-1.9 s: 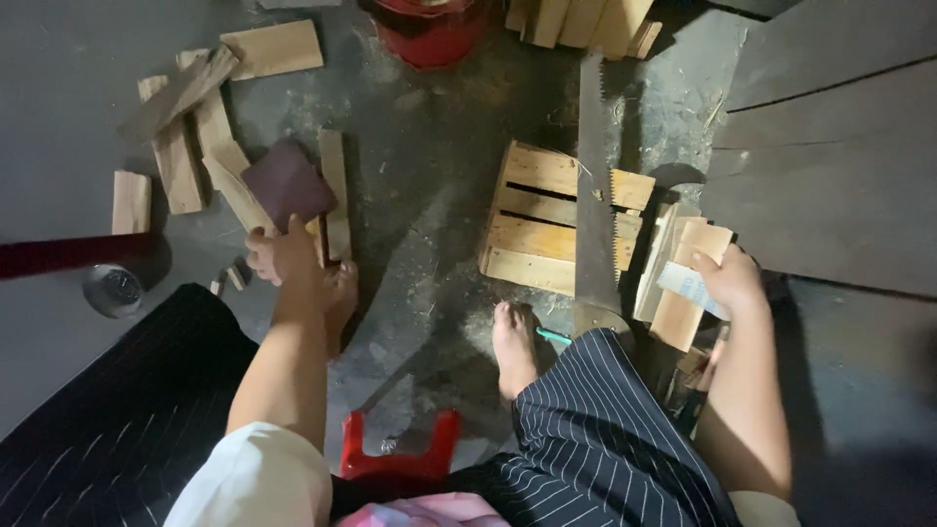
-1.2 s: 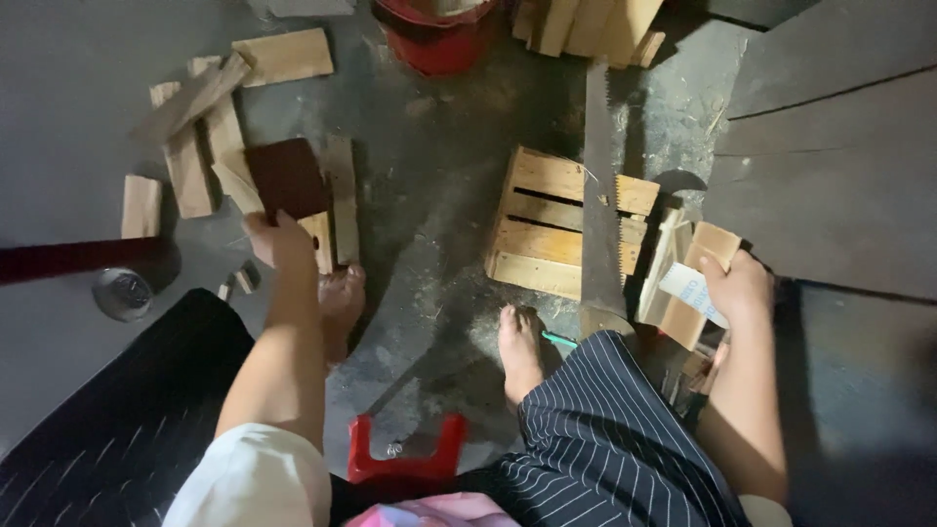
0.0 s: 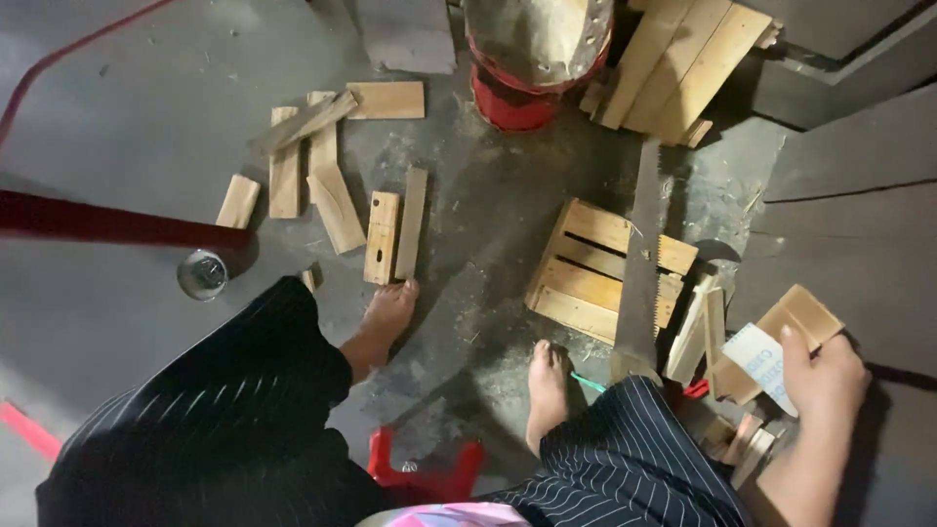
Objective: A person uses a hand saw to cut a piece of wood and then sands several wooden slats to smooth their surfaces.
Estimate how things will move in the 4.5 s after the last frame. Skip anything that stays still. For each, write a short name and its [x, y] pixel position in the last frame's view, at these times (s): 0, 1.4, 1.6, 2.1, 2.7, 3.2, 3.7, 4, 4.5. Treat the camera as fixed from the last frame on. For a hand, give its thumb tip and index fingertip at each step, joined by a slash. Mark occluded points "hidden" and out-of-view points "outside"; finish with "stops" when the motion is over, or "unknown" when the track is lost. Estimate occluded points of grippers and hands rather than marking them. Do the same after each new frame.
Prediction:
small sandpaper piece with white printed back: [761, 363] [733, 383] [736, 368] [742, 321] [719, 312] [748, 313] [676, 289] [646, 272] [636, 271]
wide tan wooden slat: [776, 343] [743, 297] [758, 265] [833, 197] [868, 197] [817, 237] [845, 239] stops
pale narrow wooden slat: [322, 142] [322, 142] [326, 161] [665, 235] [684, 251] [606, 243] [607, 277] [632, 303] [652, 295]
left hand: [410, 300]/[415, 289] [343, 180]/[305, 171] [350, 186]/[314, 198] [624, 263]/[637, 247] [648, 274]/[669, 264] [579, 250]/[586, 246] [565, 272]/[587, 286] [563, 287]/[594, 306] [564, 287]/[608, 317]
right hand: [788, 331]/[806, 347] [758, 355]/[781, 378] [772, 337]/[771, 319] [754, 273]/[746, 269] [729, 268]/[723, 266] [756, 277]/[757, 273] [702, 289]/[710, 282] [645, 273]/[651, 275] [655, 281]/[656, 275]

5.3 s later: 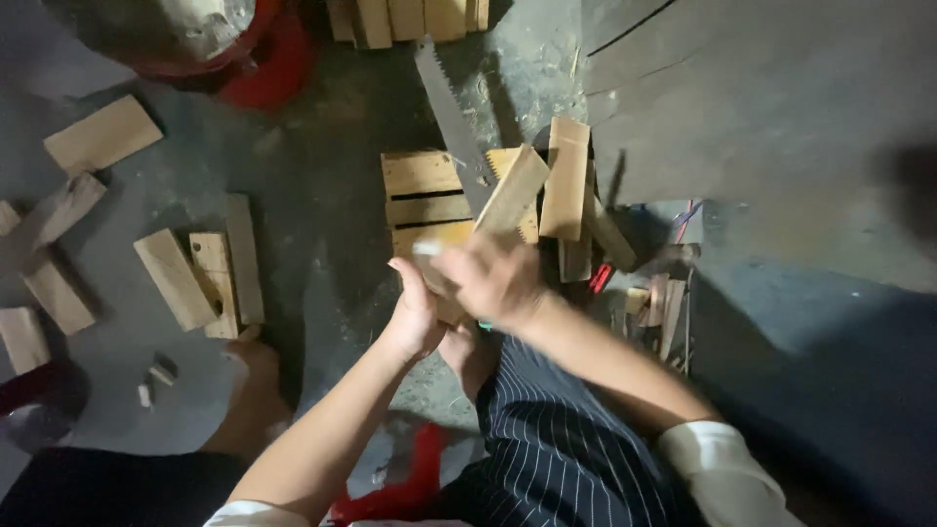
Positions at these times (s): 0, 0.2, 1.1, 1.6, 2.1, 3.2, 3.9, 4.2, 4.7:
small sandpaper piece with white printed back: [433, 259] [525, 167] [435, 254] [509, 195] [489, 200] [530, 143] [446, 257] [436, 281] [462, 236]
pale narrow wooden slat: [495, 224] [494, 254] [493, 233] [453, 228] [477, 249] [485, 250] [476, 249] [496, 240] [488, 256]
left hand: [399, 264]/[458, 265] [402, 269]/[478, 269] [404, 252]/[472, 260] [411, 244]/[454, 265] [454, 268]/[464, 287] [455, 267]/[469, 290] [452, 266]/[469, 272] [457, 272]/[473, 309] [425, 270]/[480, 301]
right hand: [465, 241]/[457, 243] [516, 182]/[529, 188] [450, 241]/[460, 245] [523, 185]/[528, 185] [487, 198]/[494, 196] [525, 151]/[528, 157] [453, 248]/[453, 246] [457, 262]/[458, 255] [476, 241]/[482, 246]

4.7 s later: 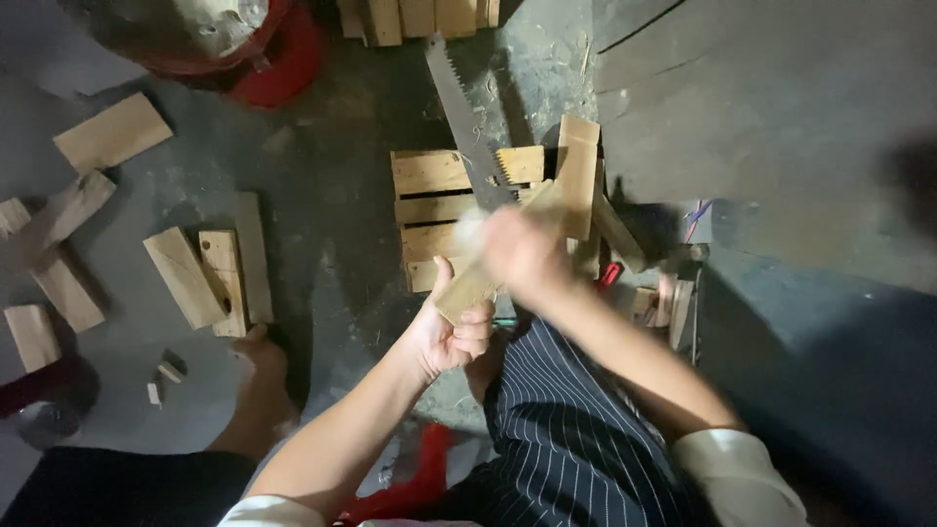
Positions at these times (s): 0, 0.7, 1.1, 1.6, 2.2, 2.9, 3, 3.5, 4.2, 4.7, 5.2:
small sandpaper piece with white printed back: [473, 233] [460, 236] [457, 206] [493, 132] [556, 128] [424, 194] [500, 116] [427, 181] [564, 103] [513, 114] [438, 186]
pale narrow wooden slat: [499, 253] [494, 243] [474, 250] [476, 222] [484, 240] [478, 192] [452, 225] [473, 192] [482, 202] [469, 206] [493, 189]
left hand: [435, 266]/[490, 299] [466, 268]/[483, 290] [443, 270]/[464, 269] [430, 247]/[461, 241] [444, 240]/[469, 241] [405, 240]/[438, 225] [405, 233]/[436, 222] [407, 225]/[435, 216] [422, 233]/[446, 218] [419, 229]/[444, 213] [416, 225]/[444, 214]
right hand: [487, 238]/[493, 243] [461, 258]/[475, 222] [506, 241]/[493, 221] [483, 215]/[465, 189] [514, 204]/[501, 181] [433, 219]/[435, 206] [476, 180]/[470, 158] [445, 228]/[428, 199] [530, 177]/[513, 152] [494, 188]/[494, 177] [447, 227]/[446, 217]

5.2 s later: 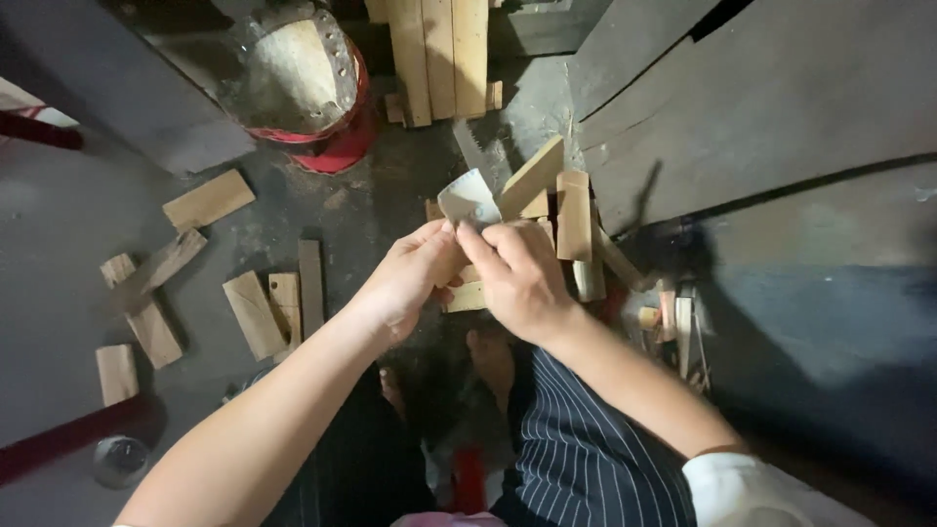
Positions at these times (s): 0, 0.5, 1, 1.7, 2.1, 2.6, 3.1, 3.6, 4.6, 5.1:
small sandpaper piece with white printed back: [468, 201] [552, 147] [459, 212] [468, 221] [473, 212] [541, 168] [522, 167] [540, 161] [559, 138] [470, 240]
pale narrow wooden slat: [508, 201] [494, 228] [505, 199] [479, 195] [492, 207] [490, 214] [491, 198] [494, 201] [494, 202] [493, 179]
left hand: [454, 229]/[472, 225] [450, 225]/[471, 228] [408, 209]/[461, 232] [446, 220]/[460, 225] [451, 230]/[463, 230] [454, 228]/[464, 222] [447, 215]/[460, 211] [447, 216]/[472, 212] [471, 240]/[452, 210] [468, 242]/[473, 201]
right hand: [476, 230]/[475, 223] [534, 195]/[527, 172] [478, 247]/[457, 232] [500, 255]/[486, 246] [502, 242]/[484, 233] [537, 218]/[523, 208] [533, 218]/[521, 210] [546, 208]/[532, 193] [562, 185]/[547, 163] [481, 252]/[470, 253]

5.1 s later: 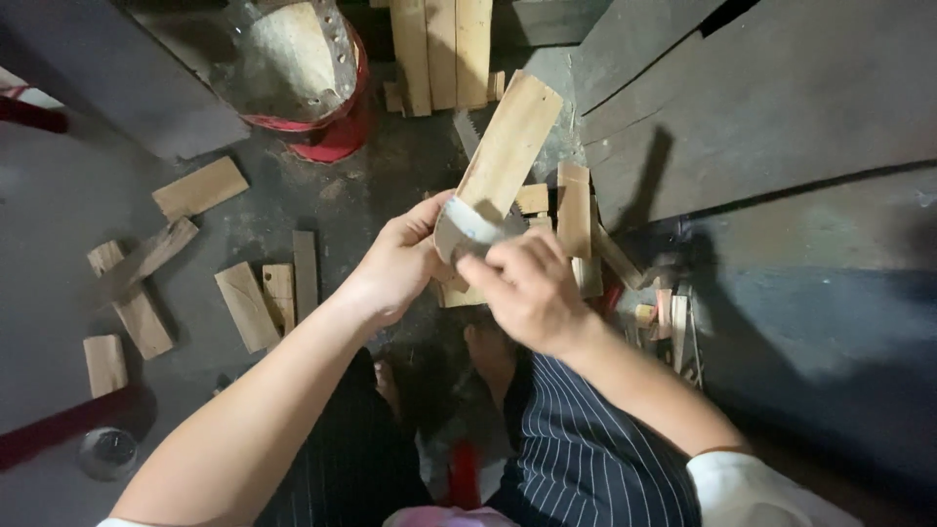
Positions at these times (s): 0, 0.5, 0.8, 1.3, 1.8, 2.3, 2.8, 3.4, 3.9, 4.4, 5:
small sandpaper piece with white printed back: [474, 231] [568, 146] [580, 143] [457, 233] [565, 145] [458, 231] [548, 157] [527, 157] [474, 210] [516, 162] [455, 224]
pale narrow wooden slat: [498, 168] [497, 209] [501, 201] [504, 196] [486, 223] [487, 206] [476, 219] [474, 228] [493, 208] [481, 223] [491, 209]
left hand: [471, 233]/[477, 190] [466, 231]/[478, 203] [459, 228]/[476, 197] [405, 185]/[473, 201] [387, 184]/[471, 212] [388, 177]/[470, 207] [388, 175]/[468, 210] [403, 188]/[472, 235] [424, 199]/[470, 247] [421, 190]/[473, 242] [423, 189]/[470, 240]
right hand: [485, 244]/[474, 244] [542, 195]/[531, 187] [561, 197]/[548, 185] [466, 256]/[468, 266] [541, 192]/[531, 180] [479, 244]/[478, 248] [529, 201]/[523, 195] [516, 216]/[505, 209] [483, 240]/[474, 232] [511, 202]/[507, 194] [475, 242]/[476, 242]

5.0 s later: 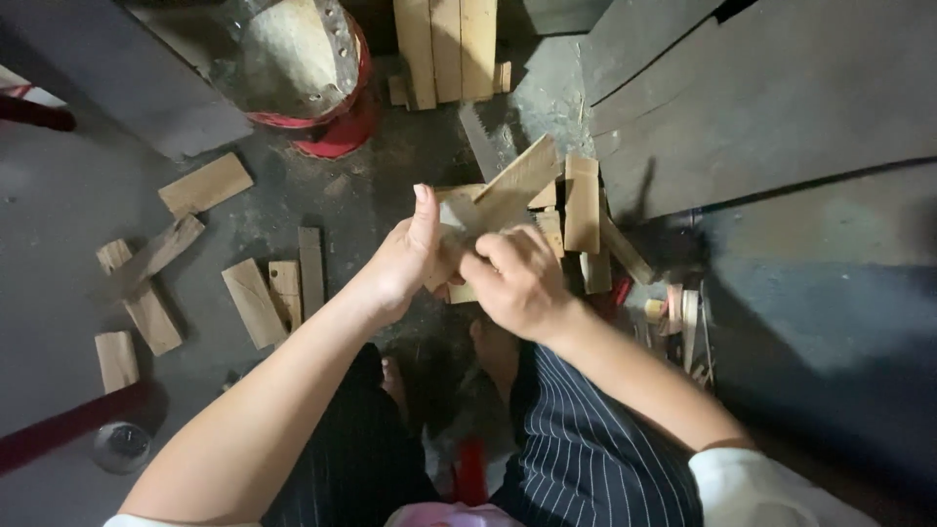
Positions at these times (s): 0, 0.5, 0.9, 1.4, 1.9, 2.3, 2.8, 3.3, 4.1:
small sandpaper piece with white printed back: [458, 222] [541, 154] [533, 166] [454, 229] [608, 144] [490, 303] [518, 290] [512, 292] [609, 280]
pale narrow wooden slat: [493, 208] [472, 212] [470, 210] [492, 190] [479, 197] [467, 164] [487, 205] [476, 224] [604, 222]
left hand: [424, 188]/[474, 239] [425, 185]/[464, 220] [409, 180]/[461, 222] [405, 180]/[453, 223] [438, 205]/[456, 226] [438, 203]/[459, 201] [429, 184]/[421, 181] [437, 189]/[417, 178] [127, 206]/[143, 207]
right hand: [479, 241]/[479, 241] [528, 198]/[511, 189] [519, 217]/[511, 211] [480, 241]/[472, 245] [608, 176]/[604, 169] [463, 250]/[469, 257] [498, 265]/[500, 264] [495, 261]/[507, 274] [617, 246]/[614, 257]

